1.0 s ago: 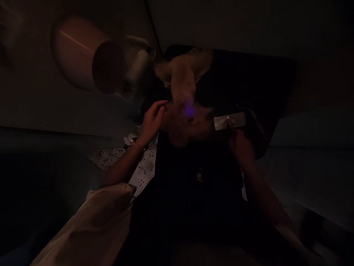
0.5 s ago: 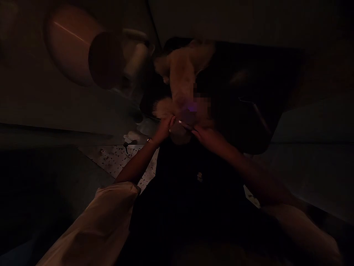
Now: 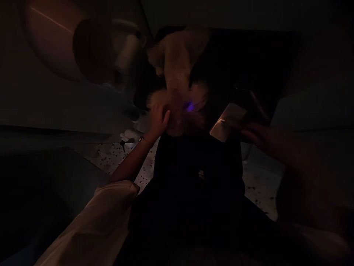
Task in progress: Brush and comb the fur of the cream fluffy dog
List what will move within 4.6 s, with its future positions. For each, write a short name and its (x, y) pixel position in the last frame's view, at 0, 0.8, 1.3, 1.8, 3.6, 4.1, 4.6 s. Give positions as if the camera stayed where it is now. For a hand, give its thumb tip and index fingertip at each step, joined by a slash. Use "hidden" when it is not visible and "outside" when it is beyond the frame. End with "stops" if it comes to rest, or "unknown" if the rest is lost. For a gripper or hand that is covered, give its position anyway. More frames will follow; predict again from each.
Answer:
metal-backed slicker brush with dark handle: (228, 123) (185, 119) (200, 152) (191, 115) hidden (236, 91) (208, 90)
left hand: (171, 111)/(169, 105) (178, 114)/(180, 111) (165, 101)/(166, 102) (158, 97)/(178, 89) (200, 104)/(198, 111) (185, 89)/(193, 89) (177, 98)/(185, 95)
right hand: (241, 133)/(239, 133) (191, 124)/(192, 129) (212, 152)/(209, 157) (197, 118)/(196, 128) unknown

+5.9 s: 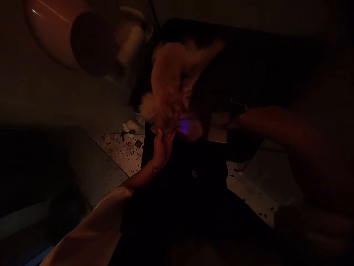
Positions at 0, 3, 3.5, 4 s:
metal-backed slicker brush with dark handle: (218, 126) (183, 106) (207, 140) (219, 152)
cream fluffy dog: (170, 84) (171, 83) (177, 83) (179, 85)
left hand: (159, 128)/(169, 125) (181, 118)/(177, 114) (186, 106)/(182, 107) (190, 106)/(189, 108)
right hand: (227, 128)/(231, 123) (200, 106)/(196, 114) (221, 141)/(217, 149) (237, 155)/(230, 155)

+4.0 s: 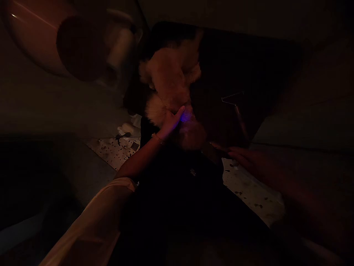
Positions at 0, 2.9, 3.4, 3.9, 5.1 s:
metal-backed slicker brush with dark handle: (213, 150) (202, 150) (174, 150) (176, 137) (176, 144)
cream fluffy dog: (171, 87) (173, 92) (172, 95) (170, 90) (175, 84)
left hand: (183, 107)/(183, 109) (181, 123)/(181, 125) (191, 129)/(188, 130) (189, 135)/(202, 137) (194, 129)/(199, 134)
right hand: (230, 152)/(224, 152) (198, 164)/(200, 164) (180, 156)/(182, 151) (179, 148)/(187, 131) (181, 155)/(186, 146)

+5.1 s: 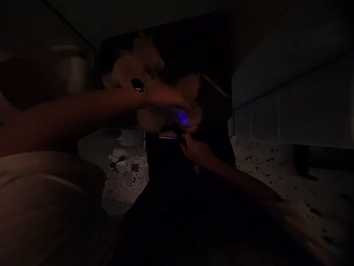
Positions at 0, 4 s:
metal-backed slicker brush with dark handle: (171, 136) (253, 119)
right hand: (181, 143)/(182, 134) (251, 143)/(253, 127)

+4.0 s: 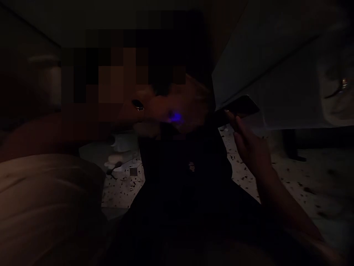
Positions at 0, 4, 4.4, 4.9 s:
metal-backed slicker brush with dark handle: (235, 111) (217, 101) (188, 101) (184, 103)
right hand: (235, 134)/(236, 118) (207, 114)/(200, 119) (186, 105)/(183, 110) unknown

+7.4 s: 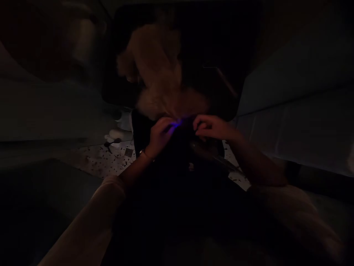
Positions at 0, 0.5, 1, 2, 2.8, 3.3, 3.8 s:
metal-backed slicker brush with dark handle: (210, 153) (166, 113) (171, 106) (185, 91) (188, 106) (201, 106) (214, 106)
cream fluffy dog: (158, 72) (157, 69) (153, 67) (153, 68) stops
left hand: (176, 125)/(177, 125) (167, 131)/(171, 128) (156, 126)/(160, 129) (167, 109)/(167, 108) (171, 108)/(173, 110) (166, 112)/(167, 108) (170, 115)/(167, 109)
right hand: (191, 132)/(191, 132) (164, 109)/(172, 121) (163, 108)/(165, 118) (186, 87)/(191, 103) (197, 97)/(205, 102) unknown

